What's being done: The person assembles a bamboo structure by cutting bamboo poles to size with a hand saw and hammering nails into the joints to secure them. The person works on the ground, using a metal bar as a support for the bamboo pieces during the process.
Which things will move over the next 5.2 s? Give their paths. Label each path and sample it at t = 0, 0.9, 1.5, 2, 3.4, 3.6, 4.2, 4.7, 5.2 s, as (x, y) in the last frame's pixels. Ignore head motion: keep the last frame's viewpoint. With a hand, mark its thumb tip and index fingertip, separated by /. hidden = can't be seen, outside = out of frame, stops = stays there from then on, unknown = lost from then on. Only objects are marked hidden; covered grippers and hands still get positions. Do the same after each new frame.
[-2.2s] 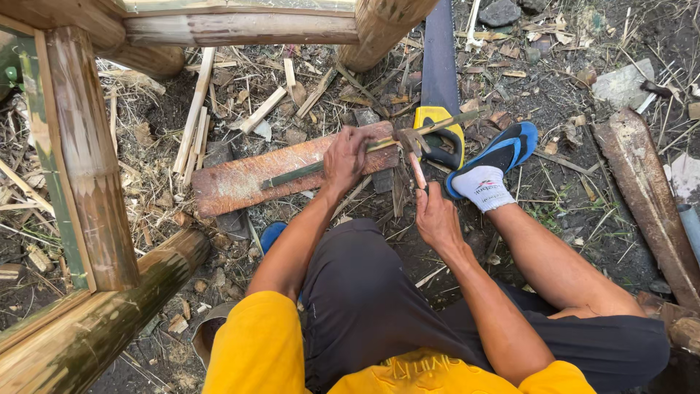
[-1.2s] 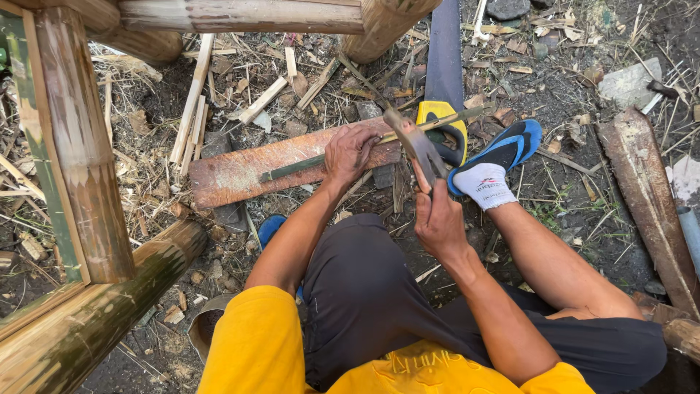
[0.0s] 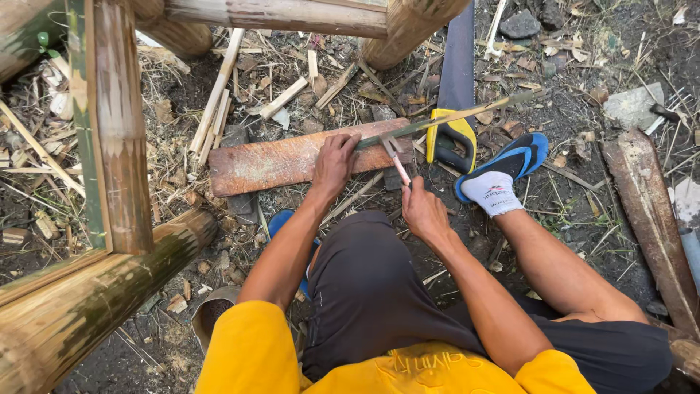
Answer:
claw hammer: (399, 167) (403, 161) (403, 167) (410, 163) (411, 160) (413, 158) (399, 145) (414, 150) (399, 151)
left hand: (357, 154)/(358, 140) (239, 314)/(234, 312) (349, 157)/(351, 154) (360, 141)/(362, 138) (366, 133)/(370, 130) (371, 133)/(374, 130) (372, 139)/(374, 133) (374, 141)/(374, 135) (356, 136)/(364, 114)
right hand: (405, 187)/(416, 189) (408, 184)/(419, 186) (407, 189)/(416, 190) (414, 186)/(423, 185) (415, 181)/(425, 183) (417, 179)/(427, 181) (410, 170)/(419, 169) stops

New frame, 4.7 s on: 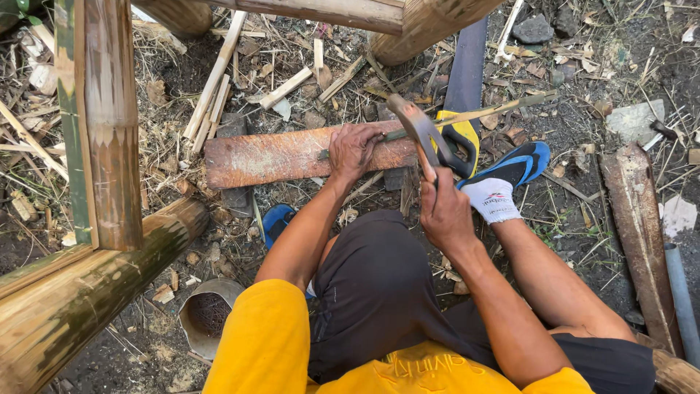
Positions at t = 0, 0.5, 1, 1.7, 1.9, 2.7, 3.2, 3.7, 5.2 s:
claw hammer: (424, 156) (408, 155) (400, 158) (392, 160) (394, 161) (395, 162) (396, 164) (360, 167) (399, 145)
thin green bamboo strip: (437, 124) (438, 124) (443, 122) (443, 126) (443, 126) (437, 124) (437, 124) (439, 123) (407, 151)
left hand: (380, 140)/(381, 135) (362, 134)/(372, 112) (353, 134)/(357, 97) (228, 305)/(221, 300) (232, 301)/(225, 297) (329, 150)/(329, 145) (337, 147)/(337, 144) (339, 148)/(336, 141) (330, 161)/(332, 147)
right hand: (421, 181)/(431, 176) (420, 180)/(430, 176) (407, 184)/(419, 185) (395, 186)/(408, 186) (398, 186)/(409, 185) (398, 187)/(409, 186) (398, 187)/(407, 188) (376, 192)/(380, 183) (397, 174)/(407, 150)

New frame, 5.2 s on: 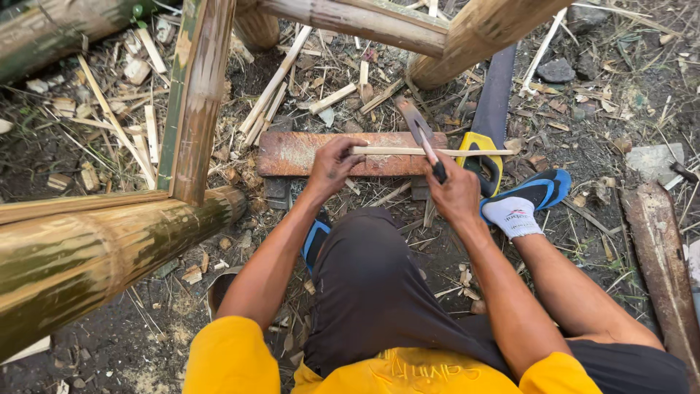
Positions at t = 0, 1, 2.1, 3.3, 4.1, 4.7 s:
claw hammer: (425, 144) outside outside outside outside outside
thin green bamboo strip: (431, 151) outside outside outside outside outside
left hand: (364, 157)/(367, 146) outside outside outside outside outside
right hand: (422, 168)/(431, 149) outside (680, 40)/(681, 36) (685, 79)/(640, 70) outside outside

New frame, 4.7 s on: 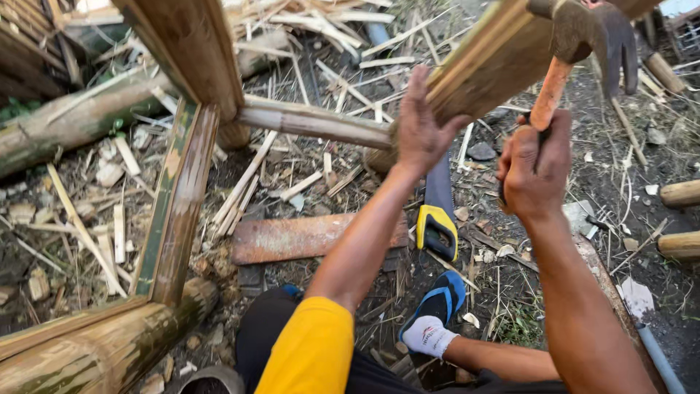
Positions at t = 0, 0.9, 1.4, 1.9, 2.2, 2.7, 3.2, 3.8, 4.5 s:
claw hammer: (552, 88) (386, 153) (380, 161) (364, 99) (323, 110) (400, 95) (315, 100) (404, 75) (366, 107)
thin green bamboo strip: (465, 49) (442, 61) (447, 60) (457, 59) (459, 53) (470, 53) (466, 50) (478, 47) (486, 48)
left hand: (468, 119)/(422, 71) (482, 106)/(426, 70) (482, 108)/(425, 75) (466, 104)/(430, 70) (461, 103)/(429, 67) (464, 103)/(436, 69) (469, 111)/(433, 70) (464, 104)/(432, 69) (477, 111)/(430, 69)
right hand: (520, 125)/(522, 122) (398, 150)/(397, 139) (400, 156)/(402, 148) (394, 113)/(372, 100) (345, 114)/(340, 104) (366, 119)/(378, 112) (347, 110)/(328, 98) (365, 102)/(345, 87) (379, 114)/(373, 105)

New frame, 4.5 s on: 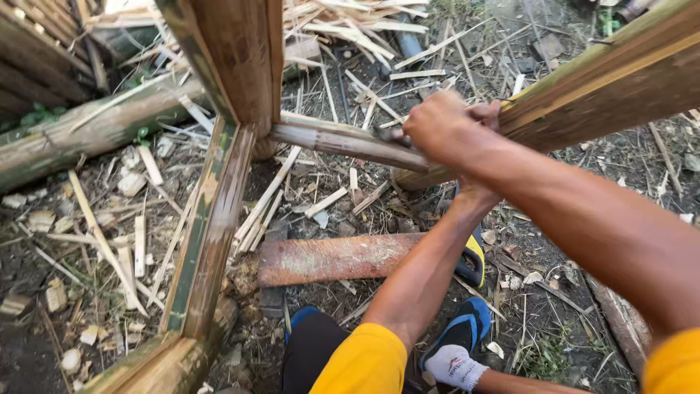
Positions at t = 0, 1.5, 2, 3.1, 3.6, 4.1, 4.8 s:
claw hammer: (407, 130) hidden outside outside outside outside outside
thin green bamboo strip: (552, 81) (526, 103) (509, 117) (522, 102) (503, 108) (528, 84) (523, 88)
left hand: (533, 145)/(487, 99) (616, 128)/(595, 44) (610, 133)/(589, 50) (593, 138)/(574, 52) (590, 133)/(571, 44) (591, 133)/(571, 47) (561, 154)/(523, 86)
right hand: (422, 139)/(414, 128) outside outside outside outside outside outside

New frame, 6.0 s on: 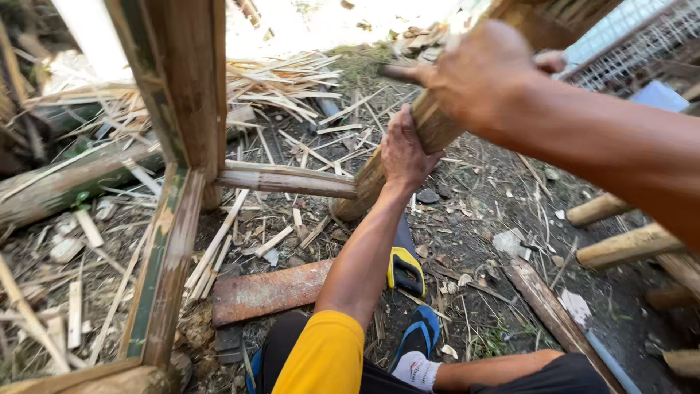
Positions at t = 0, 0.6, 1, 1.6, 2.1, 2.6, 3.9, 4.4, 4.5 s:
claw hammer: (421, 74) (389, 51) (339, 76) (294, 90) (385, 128) (366, 100) (271, 142) (314, 140) (362, 147)
thin green bamboo strip: (392, 134) (404, 116) (403, 133) (450, 77) (451, 77) (459, 59) (425, 111) (429, 107) (431, 109)
left hand: (443, 154)/(403, 106) (444, 152)/(405, 107) (423, 175)/(380, 147) (421, 174)/(379, 147) (422, 172)/(379, 146) (418, 175)/(377, 148) (396, 194)/(371, 172) (387, 201)/(364, 172) (388, 202)/(366, 173)
right hand: (427, 66)/(355, 43) (463, 85)/(416, 49) (410, 99)/(359, 73) (372, 111)/(332, 96) (406, 129)/(389, 105) (385, 98)/(341, 79) (334, 151)/(290, 138) (364, 163)/(326, 142) (372, 164)/(351, 147)

